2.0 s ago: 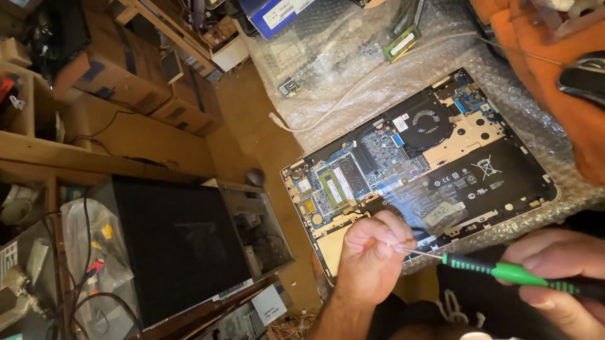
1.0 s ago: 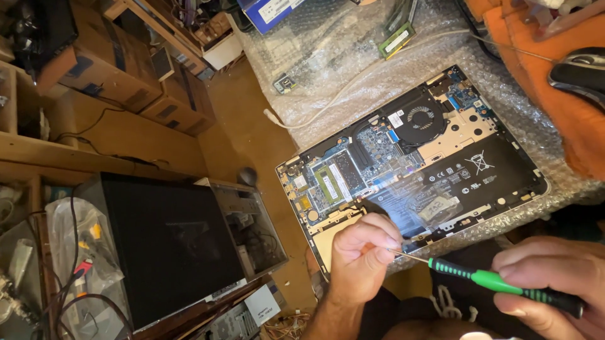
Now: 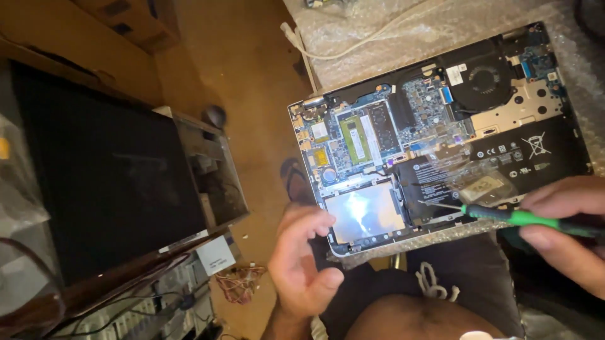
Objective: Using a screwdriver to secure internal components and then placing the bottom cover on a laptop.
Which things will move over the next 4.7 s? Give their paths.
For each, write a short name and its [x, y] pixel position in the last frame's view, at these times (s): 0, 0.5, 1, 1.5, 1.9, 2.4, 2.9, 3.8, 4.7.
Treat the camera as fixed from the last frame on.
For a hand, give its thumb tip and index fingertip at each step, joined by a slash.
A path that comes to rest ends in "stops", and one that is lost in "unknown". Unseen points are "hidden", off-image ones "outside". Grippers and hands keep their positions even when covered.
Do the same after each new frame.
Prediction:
green and black screwdriver: [510, 216] [428, 191] [425, 187] [413, 177] [398, 178] [377, 180] [384, 182] hidden hidden
tiny screw: [420, 201] [377, 186] [378, 182] [373, 181] hidden hidden hidden hidden hidden
left hand: [333, 273]/[329, 218] [327, 271]/[321, 235] [318, 270]/[316, 234] [331, 269]/[325, 235] [345, 271]/[337, 236] [358, 272]/[344, 237] stops
right hand: [530, 234]/[530, 212] [433, 207]/[435, 180] [431, 199]/[435, 178] [405, 193]/[430, 170] [387, 190]/[421, 166] [369, 197]/[402, 172] [371, 204]/[388, 163] [372, 191]/[402, 179] [373, 186]/[408, 173]

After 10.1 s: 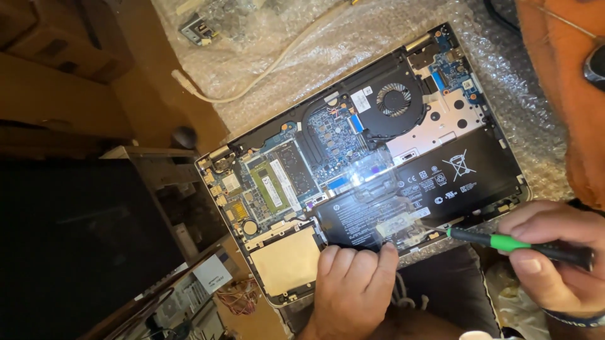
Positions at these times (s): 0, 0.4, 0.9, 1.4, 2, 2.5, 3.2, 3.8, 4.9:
green and black screwdriver: [499, 242] [492, 239] [458, 235] [471, 234] [475, 238] [491, 237] outside outside outside
tiny screw: hidden hidden hidden hidden hidden hidden [363, 332] outside outside
left hand: [390, 256]/[392, 248] [397, 254]/[391, 243] [388, 250]/[391, 241] [409, 248]/[389, 244] [402, 223]/[394, 224] [395, 227]/[394, 233] [353, 334]/[354, 318] outside outside
right hand: [522, 260]/[523, 228] [512, 254]/[514, 228] [468, 248]/[469, 226] [487, 249]/[491, 223] [492, 251]/[496, 226] [513, 253]/[513, 226] outside/[524, 339] outside outside

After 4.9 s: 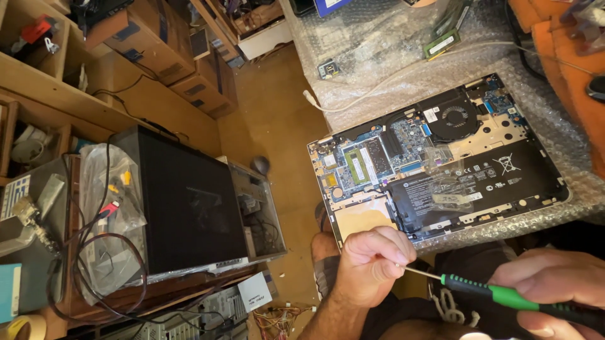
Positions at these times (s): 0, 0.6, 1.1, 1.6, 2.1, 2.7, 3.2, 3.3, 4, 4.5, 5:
green and black screwdriver: [503, 296] [525, 295] [520, 290] [518, 291] [519, 293] [515, 285] [518, 274] [515, 271] [442, 226] [436, 229] [387, 255]
tiny screw: [400, 265] [425, 251] [427, 257] [425, 256] [427, 257] [426, 258] [429, 258] [428, 257] [372, 235] [371, 236] [348, 253]
left hand: [399, 269]/[401, 261] [418, 257]/[418, 251] [426, 261]/[423, 251] [427, 260]/[424, 250] [427, 260]/[424, 251] [425, 260]/[423, 252] [429, 259]/[425, 251] [429, 258]/[424, 250] [367, 231]/[364, 231] [311, 255]/[318, 214] [345, 253]/[339, 238]
right hand: [521, 316]/[519, 284] [547, 322]/[546, 287] [542, 311]/[535, 280] [537, 312]/[531, 283] [539, 319]/[534, 285] [530, 306]/[521, 273] [520, 290]/[525, 264] [520, 284]/[518, 263] [453, 231]/[449, 218] [444, 238]/[446, 220] [390, 269]/[389, 248]

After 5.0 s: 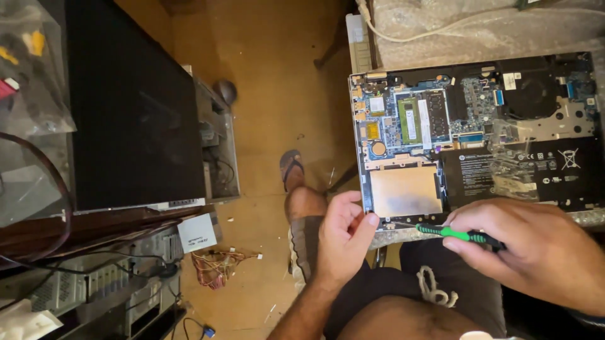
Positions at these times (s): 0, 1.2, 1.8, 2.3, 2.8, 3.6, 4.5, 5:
green and black screwdriver: [448, 232] [445, 229] [439, 229] [424, 225] [425, 222] [420, 224] [418, 224] [413, 225]
left hand: [372, 218]/[364, 198] [375, 215]/[371, 191] [378, 215]/[373, 190] [377, 214]/[374, 190] [378, 214]/[374, 189] stops
right hand: [450, 249]/[455, 225] [446, 244]/[451, 224] [442, 242]/[445, 226] [414, 247]/[452, 223] [419, 243]/[435, 215] [413, 245]/[455, 227] [404, 245]/[448, 224] [402, 246]/[444, 227]

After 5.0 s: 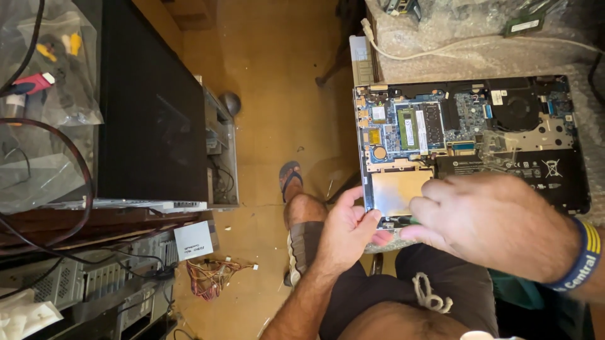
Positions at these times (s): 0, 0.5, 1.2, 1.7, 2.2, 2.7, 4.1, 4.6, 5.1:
green and black screwdriver: [412, 220] [415, 221] [413, 220] [409, 221] [571, 246] [588, 259] [558, 275] [554, 270] [554, 267]
left hand: [378, 213]/[373, 189] [378, 213]/[373, 188] [378, 213]/[373, 190] [378, 212]/[372, 189] [404, 218]/[392, 203] [449, 237]/[437, 192] [508, 193]/[514, 179] [500, 197]/[503, 187] [493, 203]/[498, 191]
right hand: [402, 240]/[441, 222] [403, 238]/[428, 216] [405, 235]/[424, 214] [401, 235]/[429, 215] [571, 255]/[585, 272] outside/[601, 246] [538, 270]/[539, 257] [541, 264]/[538, 255] [536, 264]/[531, 249]

